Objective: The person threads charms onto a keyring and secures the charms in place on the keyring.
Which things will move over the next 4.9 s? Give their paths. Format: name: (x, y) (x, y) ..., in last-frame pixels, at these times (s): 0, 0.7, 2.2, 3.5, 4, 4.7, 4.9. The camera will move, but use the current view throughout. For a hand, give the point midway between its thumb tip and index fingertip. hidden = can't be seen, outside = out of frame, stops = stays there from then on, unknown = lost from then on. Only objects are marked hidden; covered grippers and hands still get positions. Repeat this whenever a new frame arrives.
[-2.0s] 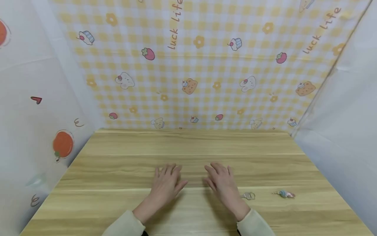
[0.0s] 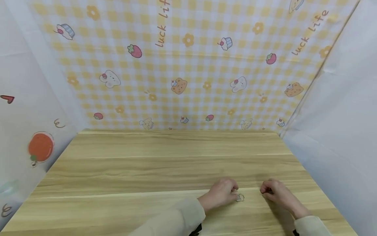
keyring with brass key: (239, 197) hidden (218, 186) (215, 185) (215, 183) (211, 182) (212, 181)
blue and pink charm: hidden hidden (232, 193) (227, 195) (225, 191) stops
left hand: (237, 196) (239, 202) (217, 183) (212, 182) (213, 180) stops
right hand: (261, 196) (260, 196) (222, 183) (219, 182) (219, 180) (214, 179) (214, 179)

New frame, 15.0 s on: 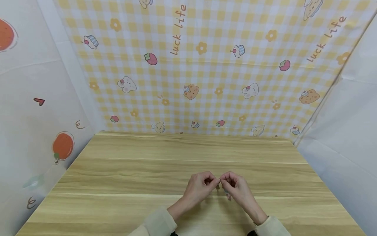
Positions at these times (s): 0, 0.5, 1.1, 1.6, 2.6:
keyring with brass key: (218, 187) (216, 185) (207, 175) (202, 176) (197, 183)
blue and pink charm: (227, 194) (228, 194) (222, 181) (218, 178) (212, 183)
left hand: (216, 184) (215, 181) (205, 172) (200, 174) (194, 181)
right hand: (218, 183) (218, 182) (215, 183) (213, 181) (210, 185)

